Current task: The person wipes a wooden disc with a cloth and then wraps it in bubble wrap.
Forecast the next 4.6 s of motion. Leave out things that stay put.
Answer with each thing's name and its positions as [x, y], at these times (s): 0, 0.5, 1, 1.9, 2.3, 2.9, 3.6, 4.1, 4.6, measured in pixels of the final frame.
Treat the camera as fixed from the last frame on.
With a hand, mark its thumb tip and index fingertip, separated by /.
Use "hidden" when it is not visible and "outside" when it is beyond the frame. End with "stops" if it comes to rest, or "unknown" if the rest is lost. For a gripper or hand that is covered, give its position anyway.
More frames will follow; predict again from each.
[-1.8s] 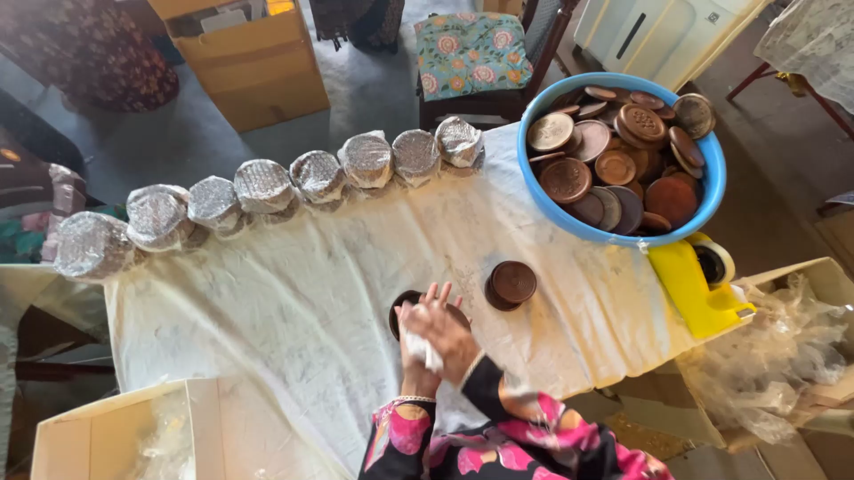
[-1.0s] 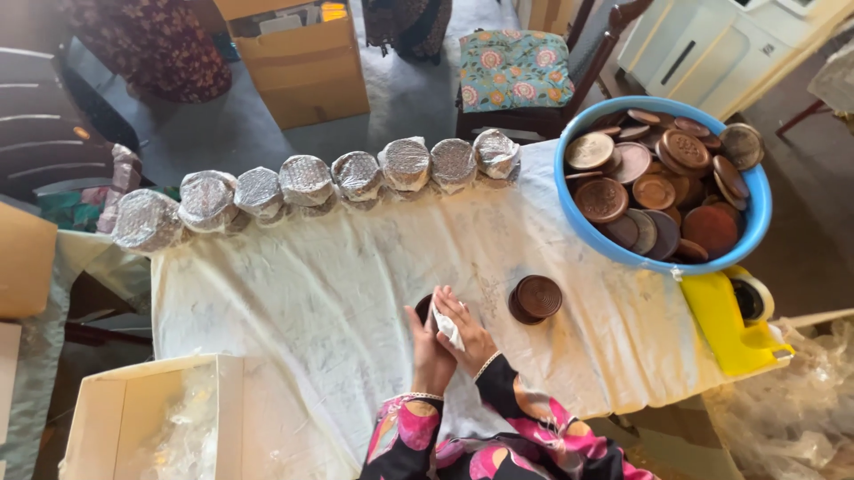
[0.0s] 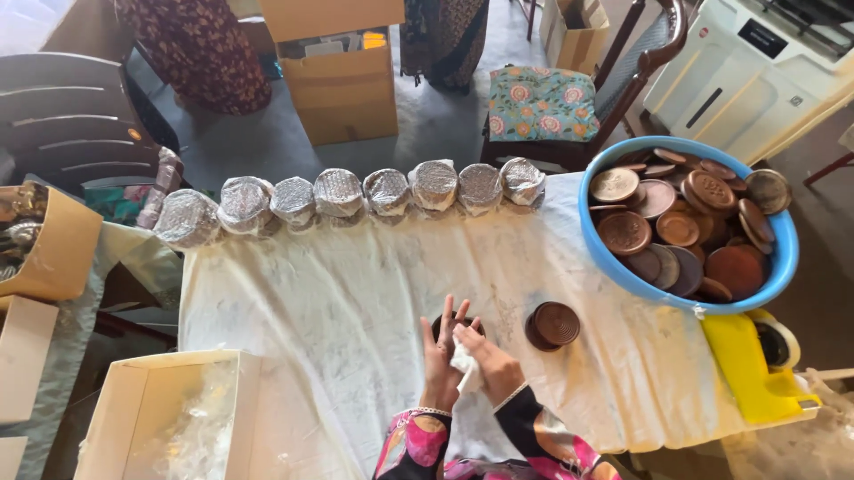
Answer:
white wiping cloth: [464, 363] [476, 352] [500, 344] [567, 328] [551, 330] [450, 364] [464, 342] [457, 338] [455, 341]
dark brown wooden disc: [456, 347] [470, 351] [474, 339] [461, 338] [461, 338] hidden hidden hidden hidden
dark brown wooden disc: [556, 323] [556, 323] [556, 323] [557, 321] [542, 322] [464, 343] [461, 357] [461, 353] [459, 347]
left hand: [422, 319]/[451, 297] [450, 325]/[474, 306] [404, 330]/[420, 308] [391, 333]/[401, 313] [413, 328]/[421, 310] [445, 326]/[478, 310] [445, 328]/[474, 312] [444, 327]/[473, 312] [435, 328]/[457, 311]
right hand: [467, 370]/[459, 330] [472, 350]/[475, 322] [491, 349]/[494, 337] [555, 330]/[579, 316] [544, 341]/[551, 323] [457, 373]/[447, 348] [474, 354]/[464, 334] [468, 346]/[454, 326] [454, 361]/[453, 332]

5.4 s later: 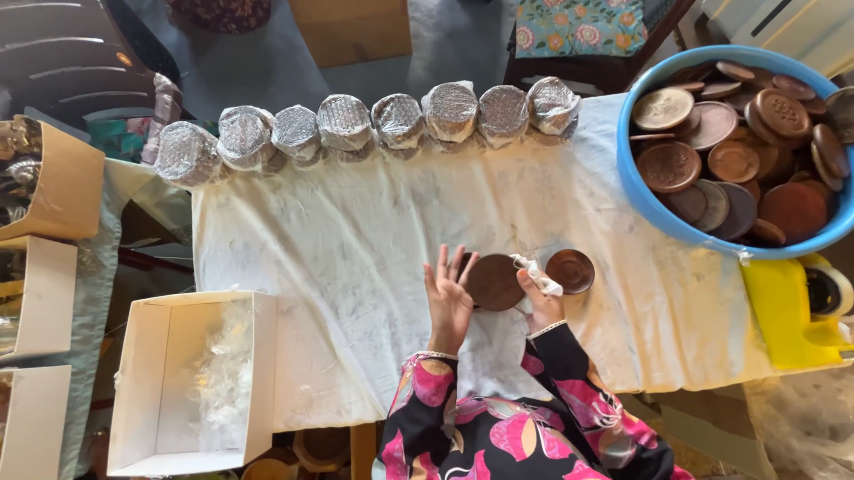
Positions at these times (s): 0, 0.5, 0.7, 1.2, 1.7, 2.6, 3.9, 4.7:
white wiping cloth: [538, 276] [468, 314] [481, 304] [473, 293] [474, 289] [499, 290] [518, 282] [501, 286]
dark brown wooden disc: [495, 283] [492, 299] [477, 304] [478, 303] [471, 297] [492, 313] [495, 295] [487, 288]
left hand: [425, 265]/[446, 243] [447, 273]/[497, 254] [437, 275]/[483, 255] [438, 272]/[484, 252] [425, 274]/[464, 251] [454, 270]/[493, 253] [453, 266]/[476, 247] [457, 271]/[487, 251]
right hand: [523, 271]/[514, 259] [477, 336]/[466, 307] [491, 317]/[481, 293] [481, 311]/[475, 285] [477, 307]/[476, 278] [505, 295]/[498, 271] [510, 290]/[515, 275] [496, 308]/[497, 276]

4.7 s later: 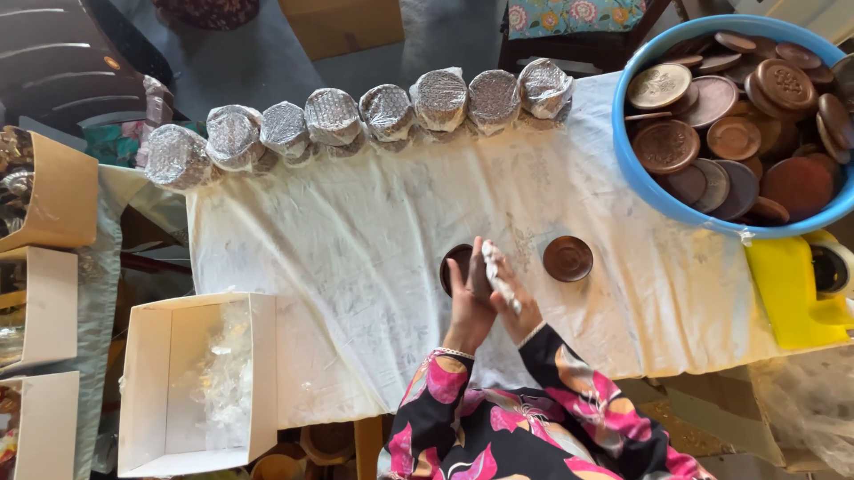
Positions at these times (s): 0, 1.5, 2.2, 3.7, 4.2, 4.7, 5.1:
white wiping cloth: [496, 273] [471, 303] [483, 288] [480, 318] [504, 289] [497, 311] [540, 284]
dark brown wooden disc: [482, 276] [470, 292] [469, 286] [442, 292] [468, 274] stops
left hand: [451, 261]/[482, 238] [427, 265]/[458, 240] [445, 270]/[458, 236] [415, 271]/[422, 259] [410, 268]/[424, 247] stops
right hand: [492, 296]/[492, 263] [468, 338]/[470, 297] [477, 310]/[475, 271] [460, 318]/[466, 297] [486, 285]/[492, 281] [489, 314]/[483, 285] [519, 282]/[535, 253]

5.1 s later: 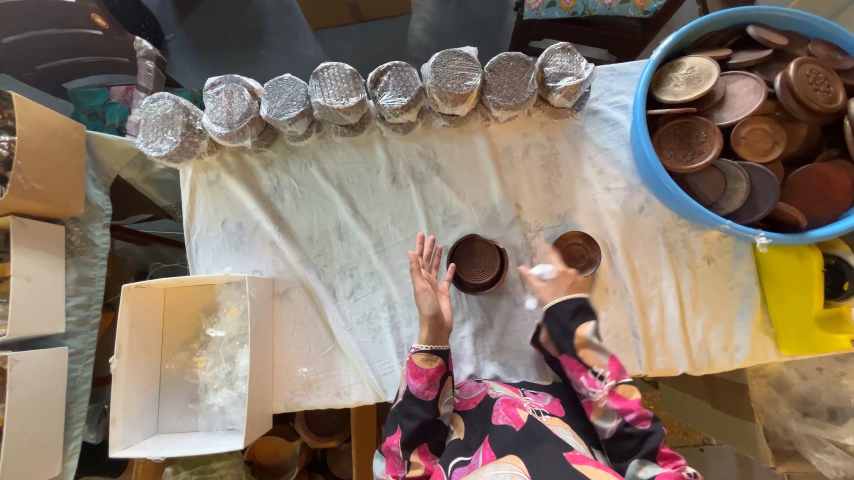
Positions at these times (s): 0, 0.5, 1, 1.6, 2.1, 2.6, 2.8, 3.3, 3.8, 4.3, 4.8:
white wiping cloth: [540, 275] [567, 275] [495, 322] [510, 258] [468, 256] [476, 251] [487, 258] [489, 251] [473, 260] [482, 262] [472, 270]
brown wooden disc with carved rings: [576, 253] [568, 249] [471, 283] [460, 266] [472, 276] [476, 268] [470, 269] [474, 271] [494, 270] [476, 272] [482, 266]
left hand: [410, 256]/[421, 233] [409, 253]/[423, 230] [447, 251]/[480, 234] [426, 247]/[448, 227] [455, 249]/[485, 229] [457, 248]/[479, 222] [441, 246]/[468, 224] [450, 245]/[474, 220] [458, 244]/[489, 224] [448, 247]/[467, 222] [458, 244]/[478, 221]
right hand: [519, 271]/[537, 242] [552, 272]/[576, 243] [474, 317]/[472, 288] [510, 259]/[516, 244] [477, 280]/[465, 254] [479, 284]/[466, 260] [491, 287]/[475, 265] [486, 279]/[475, 253] [480, 291]/[466, 267] [484, 292]/[474, 266] [469, 296]/[472, 262]

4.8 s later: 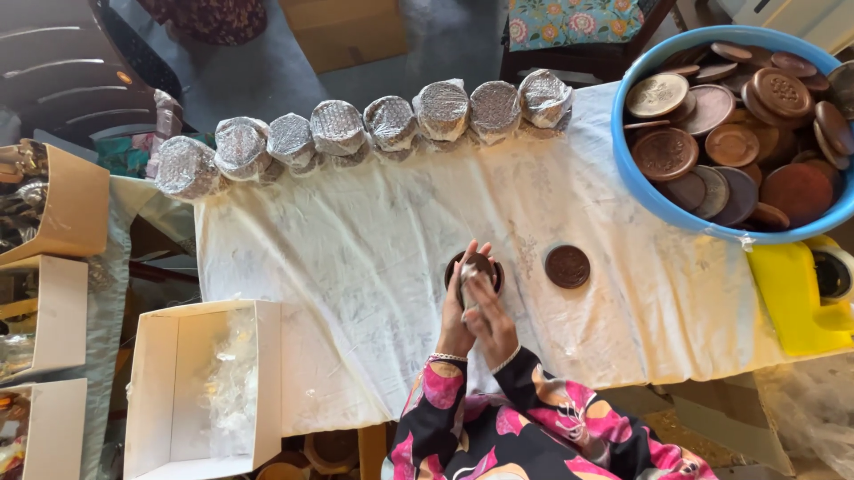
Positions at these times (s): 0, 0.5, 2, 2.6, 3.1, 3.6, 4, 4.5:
white wiping cloth: [471, 287] [521, 301] [469, 294] [470, 288] [496, 272] [512, 288] [485, 276] [497, 268]
brown wooden disc with carved rings: [476, 280] [498, 283] [467, 290] [471, 286] [484, 286] [482, 291] stops
left hand: [456, 264]/[475, 242] [478, 273]/[468, 245] [422, 275]/[460, 248] [435, 271]/[463, 246] [472, 278]/[462, 247] [447, 268]/[491, 256] [467, 266]/[498, 249] [461, 268]/[490, 246]
right hand: [469, 312]/[471, 280] [506, 275]/[495, 276] [465, 349]/[466, 296] [465, 340]/[466, 287] [498, 282]/[493, 267] [498, 284]/[510, 279] [481, 287]/[484, 274] [494, 291]/[480, 276]

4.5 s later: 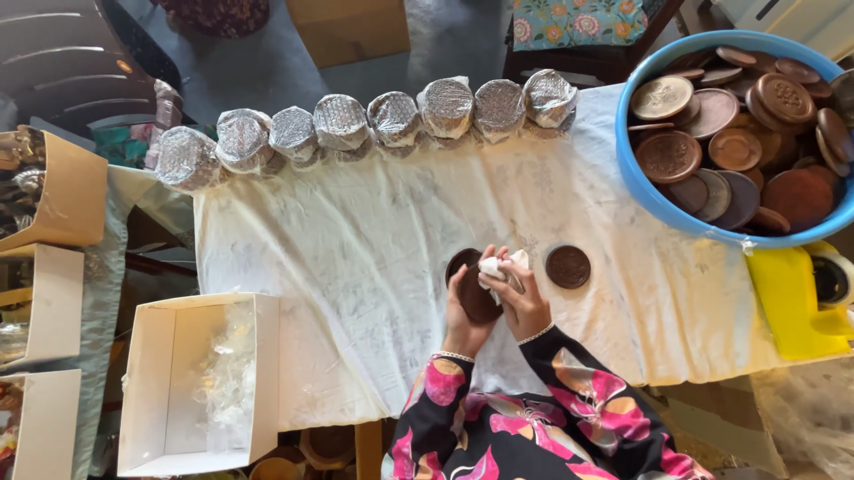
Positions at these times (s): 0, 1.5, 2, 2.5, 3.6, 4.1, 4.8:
white wiping cloth: [499, 268] [537, 277] [521, 287] [495, 270] [516, 271] [478, 290] [490, 279]
brown wooden disc with carved rings: [480, 293] [505, 284] [477, 291] [484, 292] [495, 293] [475, 291] [485, 285]
left hand: [463, 267]/[493, 246] [483, 266]/[481, 242] [443, 267]/[477, 248] [449, 266]/[491, 244] [452, 268]/[482, 249] [430, 267]/[470, 241] [458, 275]/[469, 243]
right hand: [495, 291]/[482, 276] [524, 272]/[515, 268] [528, 271]/[521, 279] [482, 303]/[479, 271] [514, 278]/[518, 266] [474, 325]/[466, 298] [487, 301]/[491, 274]

